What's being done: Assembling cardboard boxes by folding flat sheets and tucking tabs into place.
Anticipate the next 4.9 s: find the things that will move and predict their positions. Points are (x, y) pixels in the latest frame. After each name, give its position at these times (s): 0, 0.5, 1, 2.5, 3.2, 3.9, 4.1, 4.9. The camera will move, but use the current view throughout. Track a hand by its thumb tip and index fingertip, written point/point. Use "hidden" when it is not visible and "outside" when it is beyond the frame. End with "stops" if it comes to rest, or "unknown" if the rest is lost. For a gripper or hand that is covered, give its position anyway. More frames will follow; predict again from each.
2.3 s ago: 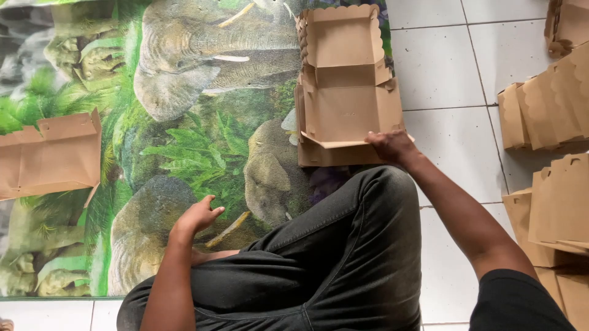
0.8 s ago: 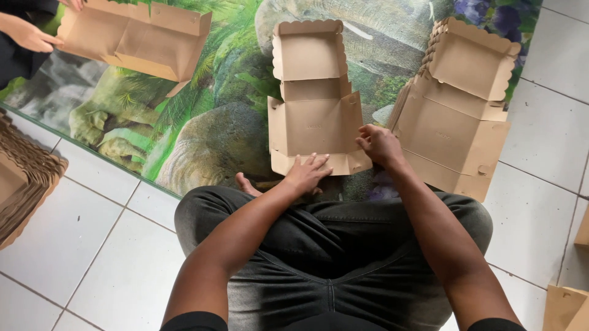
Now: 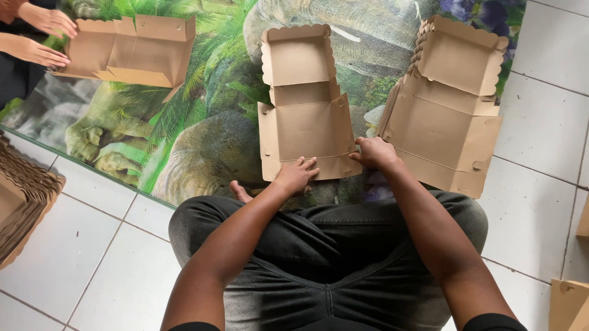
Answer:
brown cardboard box blank with scalloped lid: (305, 105) (305, 103) (308, 101) (452, 100) (456, 100) stops
left hand: (309, 190)/(317, 171) (309, 189)/(317, 170) (309, 186)/(318, 160) (304, 183)/(302, 158) stops
right hand: (352, 155)/(356, 145) (351, 155)/(357, 144) (354, 133)/(354, 136) (484, 146)/(508, 147) (386, 155)/(392, 140) (388, 155)/(394, 151) (389, 154)/(396, 149) (381, 149)/(409, 136)

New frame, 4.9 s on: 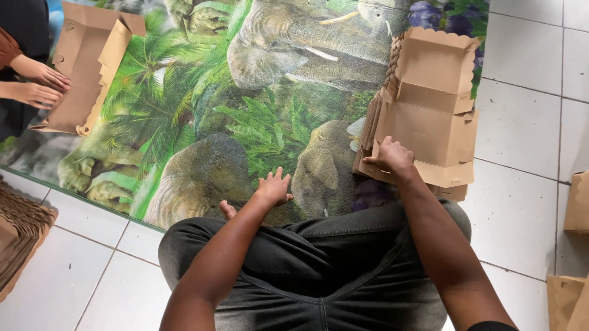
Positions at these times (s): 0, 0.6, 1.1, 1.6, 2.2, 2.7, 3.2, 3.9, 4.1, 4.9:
brown cardboard box blank with scalloped lid: (428, 110) (440, 103) (483, 40) (266, 69) (278, 129) (279, 123) stops
left hand: (292, 197)/(287, 178) (293, 197)/(289, 177) (286, 180)/(280, 162) (224, 120)/(235, 125) (251, 168)/(246, 156) (303, 213)/(312, 181) (294, 195)/(305, 169) (295, 201)/(305, 183) (296, 211)/(305, 181) (248, 154)/(233, 169)
right hand: (363, 160)/(389, 146) (410, 129)/(412, 131) (484, 81)/(477, 93) (273, 142)/(276, 146) (281, 188)/(285, 178) (324, 176)/(328, 173) (304, 203)/(310, 193) (321, 214)/(322, 203) (317, 212)/(319, 193) (314, 191)/(314, 181)

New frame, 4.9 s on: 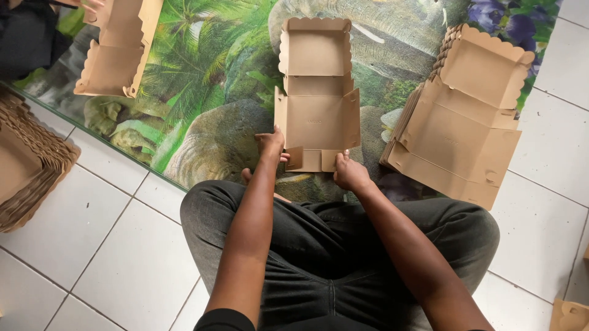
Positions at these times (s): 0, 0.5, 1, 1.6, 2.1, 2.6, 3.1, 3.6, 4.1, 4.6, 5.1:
left hand: (280, 125)/(261, 138) (288, 151)/(269, 151) (288, 161)/(282, 166) (279, 137)/(257, 113) (299, 118)/(280, 95) (306, 117)/(301, 101) (307, 119)/(300, 102) (307, 117)/(301, 101) (308, 119)/(300, 101) (307, 121)/(303, 115) (308, 177)/(294, 169)
right hand: (340, 174)/(340, 164) (322, 180)/(312, 155) (319, 174)/(307, 157) (323, 182)/(319, 173) (350, 118)/(365, 108) (340, 122)/(342, 105) (340, 122)/(343, 106) (339, 122)/(343, 107) (341, 124)/(344, 108) (338, 130)/(348, 108) (346, 183)/(351, 168)

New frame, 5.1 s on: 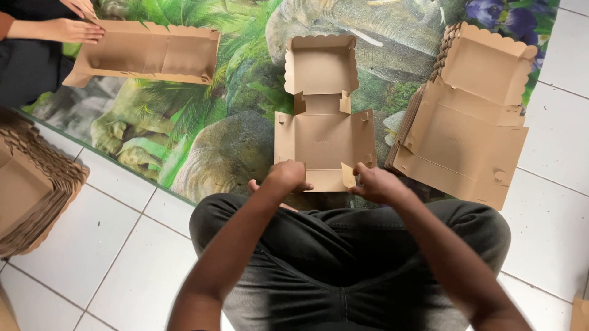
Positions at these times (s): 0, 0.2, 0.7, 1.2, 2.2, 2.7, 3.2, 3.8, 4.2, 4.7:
left hand: (313, 188)/(298, 179) (318, 187)/(304, 178) (300, 184)/(294, 180) (338, 163)/(329, 155) (362, 169)/(359, 167) (360, 166)/(357, 166) (357, 166)/(354, 161) (354, 164)/(354, 160) (353, 170)/(354, 161) (354, 172)/(355, 161)
right hand: (351, 192)/(356, 177) (340, 191)/(356, 177) (364, 185)/(367, 190) (361, 163)/(363, 170) (380, 152)/(389, 148) (369, 167)/(381, 152) (360, 167)/(370, 156) (358, 167)/(369, 154) (359, 168)/(368, 154) (356, 171)/(362, 157)

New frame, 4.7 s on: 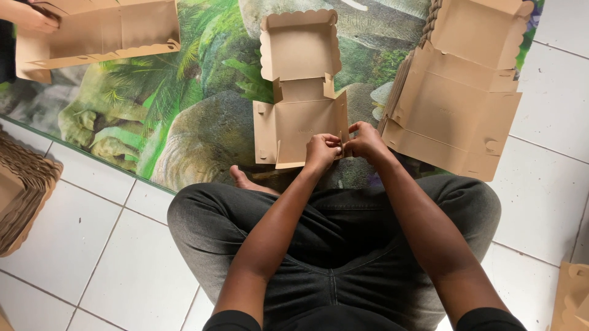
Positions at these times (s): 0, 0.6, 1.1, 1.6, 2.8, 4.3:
left hand: (338, 151)/(339, 140) (339, 151)/(340, 140) (340, 152)/(340, 141) (337, 147)/(341, 142) (266, 149)/(255, 136) (284, 156)/(266, 143)
right hand: (341, 150)/(346, 135) (342, 149)/(342, 141) (340, 142)/(338, 139) (335, 146)/(344, 142) (275, 157)/(278, 145) (281, 154)/(278, 146)

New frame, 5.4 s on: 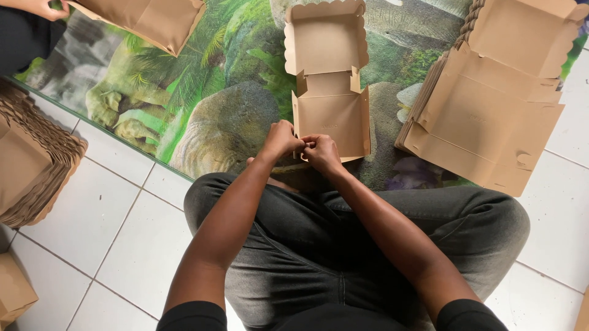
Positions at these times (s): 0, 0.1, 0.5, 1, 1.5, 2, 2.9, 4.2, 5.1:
brown cardboard box blank with scalloped lid: (329, 93) (329, 93) (328, 93) (331, 95) (330, 95) (329, 94) (325, 101) (329, 122) (338, 127)
left hand: (306, 144)/(296, 146) (305, 144)/(296, 144) (304, 142)/(298, 144) (303, 141)/(297, 144) (305, 142)/(299, 148) (300, 151)/(291, 149) (313, 105)/(304, 84) (303, 121)/(303, 112) (316, 146)/(309, 119)
right hand: (302, 146)/(299, 141) (305, 147)/(298, 142) (304, 148)/(299, 145) (303, 147)/(300, 144) (306, 150)/(301, 146) (315, 136)/(317, 124) (348, 104)/(352, 80) (346, 113)/(342, 109) (356, 148)/(350, 117)

